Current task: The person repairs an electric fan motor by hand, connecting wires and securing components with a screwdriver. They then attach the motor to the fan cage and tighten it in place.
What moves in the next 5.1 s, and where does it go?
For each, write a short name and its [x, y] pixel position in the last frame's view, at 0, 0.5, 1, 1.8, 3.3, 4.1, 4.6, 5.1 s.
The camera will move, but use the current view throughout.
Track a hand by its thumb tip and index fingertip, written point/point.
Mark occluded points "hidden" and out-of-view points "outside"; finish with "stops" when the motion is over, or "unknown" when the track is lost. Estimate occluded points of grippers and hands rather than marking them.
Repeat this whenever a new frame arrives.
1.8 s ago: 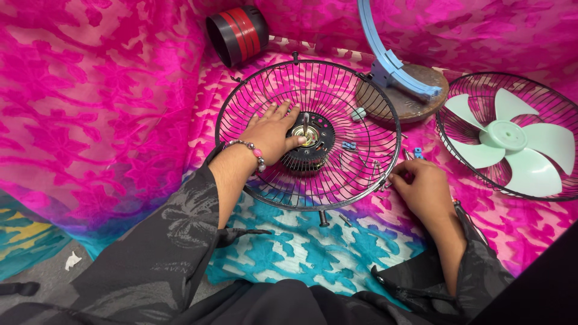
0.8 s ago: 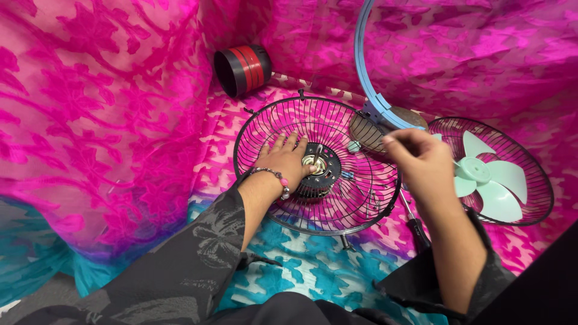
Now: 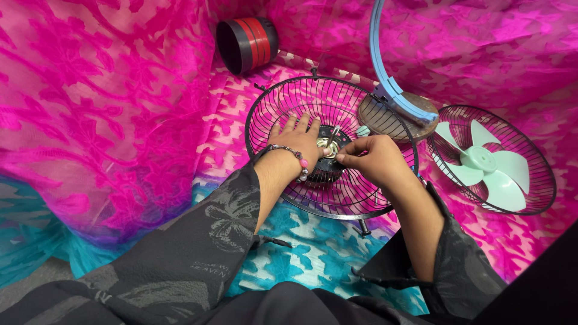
right hand: [340, 160]/[341, 156] [335, 163]/[338, 159] [331, 162]/[335, 154] stops

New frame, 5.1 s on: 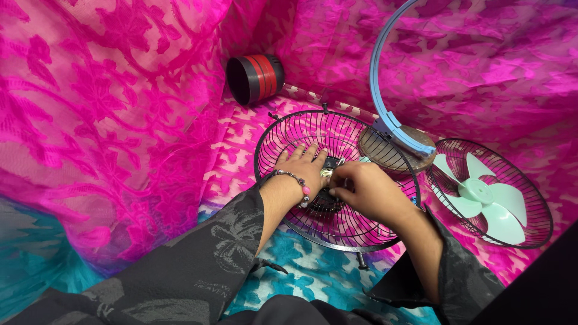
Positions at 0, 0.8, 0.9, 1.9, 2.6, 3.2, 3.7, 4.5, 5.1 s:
black-handled screwdriver: hidden hidden hidden hidden hidden hidden hidden [423, 249] [458, 193]
left hand: [329, 178]/[324, 149] [331, 179]/[323, 149] [332, 177]/[324, 148] [329, 177]/[324, 149] [329, 176]/[323, 149] [330, 176]/[322, 149] [328, 175]/[323, 146] [328, 175]/[317, 147] [325, 169]/[312, 131]
right hand: [331, 194]/[335, 186] [335, 192]/[342, 190] [331, 190]/[338, 189] [334, 193]/[337, 184] [334, 193]/[336, 183] [330, 191]/[340, 188] [332, 189]/[341, 182] [418, 258]/[439, 234] [472, 196]/[460, 181]

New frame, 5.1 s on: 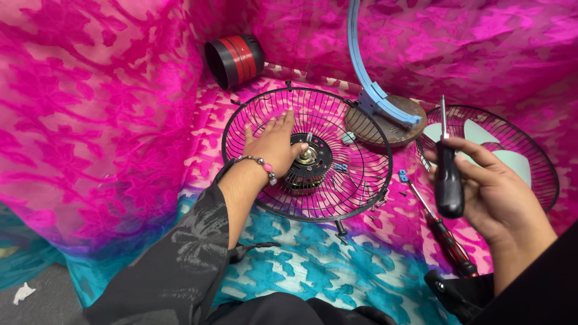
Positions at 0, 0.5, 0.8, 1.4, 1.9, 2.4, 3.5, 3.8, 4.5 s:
black wire fan cage with motor: [307, 157] [304, 160] [299, 160] stops
black-handled screwdriver: [446, 158] [418, 136] [368, 139] [341, 130] [319, 117] [323, 117] [313, 116] [308, 122] [321, 119]
left hand: [306, 145]/[290, 106] [303, 170]/[306, 159] [297, 174]/[303, 164] [293, 176]/[300, 163] [308, 152]/[307, 137] [311, 154]/[315, 142] [308, 155]/[309, 149] [309, 157]/[308, 147] [309, 154]/[311, 151]
right hand: [461, 160]/[449, 145] [403, 136]/[399, 121] [355, 142]/[348, 135] [320, 146]/[330, 138] [294, 130]/[309, 123] [314, 137]/[312, 118] [307, 138]/[307, 117] [293, 145]/[304, 119] [299, 146]/[305, 113]

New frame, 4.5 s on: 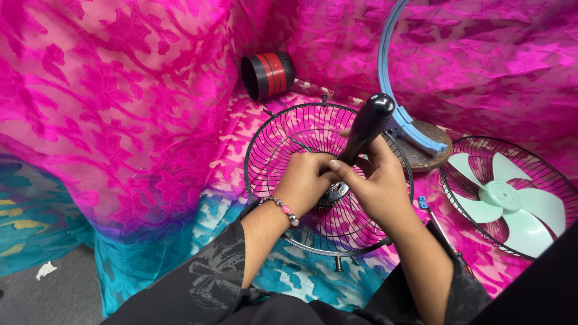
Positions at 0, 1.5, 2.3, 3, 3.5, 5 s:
black-handled screwdriver: [358, 140] [355, 153] [350, 142] [343, 149] [350, 145] [348, 145]
left hand: [341, 172]/[343, 170] [343, 183]/[344, 182] [343, 180]/[347, 166] [323, 191]/[329, 170] [323, 186]/[331, 167] [325, 184]/[331, 167]
right hand: [334, 165]/[343, 132] [345, 176]/[331, 154] [339, 163]/[340, 139] [333, 174]/[324, 164] [333, 166]/[331, 153] [324, 155]/[337, 152]

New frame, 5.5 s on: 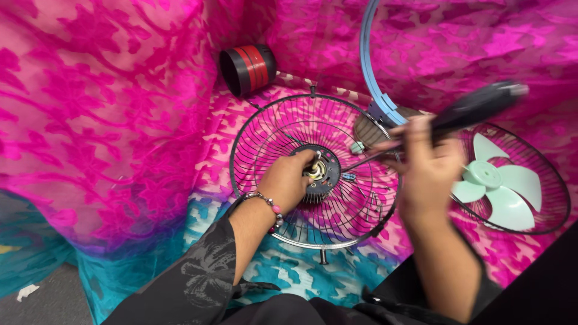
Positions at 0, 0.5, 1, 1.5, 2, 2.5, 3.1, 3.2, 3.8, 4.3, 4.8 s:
black-handled screwdriver: [438, 126] [434, 220] [428, 220] [422, 217] [408, 186] [408, 186] hidden hidden hidden hidden hidden
small screw: hidden hidden hidden hidden hidden [404, 186] [335, 122] [325, 131] [318, 154] [316, 157] [320, 154]
left hand: [308, 177]/[317, 156] [312, 179]/[313, 159] [312, 181]/[313, 161] [314, 181]/[315, 159] [312, 182]/[314, 159] [313, 188]/[310, 153] [314, 187]/[310, 157] [314, 188]/[310, 158] [316, 190]/[306, 162] [319, 191]/[309, 161] [320, 193]/[311, 161]
right hand: [419, 120]/[408, 128] [424, 226]/[430, 229] [419, 218]/[440, 208] [411, 215]/[426, 201] [397, 197]/[401, 188] [409, 186]/[414, 186] [335, 125]/[337, 123] [326, 131]/[327, 130] [323, 158]/[322, 150] [327, 163]/[317, 153] [327, 159]/[320, 150]

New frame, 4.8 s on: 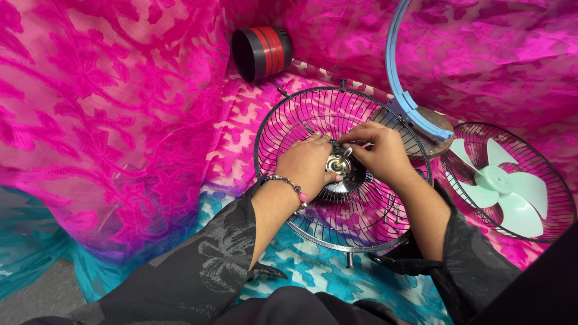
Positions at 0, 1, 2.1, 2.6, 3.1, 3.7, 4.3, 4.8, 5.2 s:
black-handled screwdriver: hidden hidden [433, 207] [522, 113] [406, 104] [386, 97] [386, 94] stops
left hand: [338, 183]/[330, 150] [339, 181]/[330, 152] [337, 178]/[336, 147] [338, 181]/[336, 148] [338, 183]/[334, 151] [338, 183]/[334, 152] [337, 177]/[327, 157] [352, 148]/[355, 113] [356, 135]/[353, 108]
right hand: [347, 149]/[341, 139] [351, 154]/[342, 147] [423, 217]/[443, 212] [515, 122]/[504, 124] [389, 115]/[396, 100] [370, 114]/[378, 91] [354, 107]/[368, 97] [350, 108]/[358, 110] [352, 101]/[359, 104]

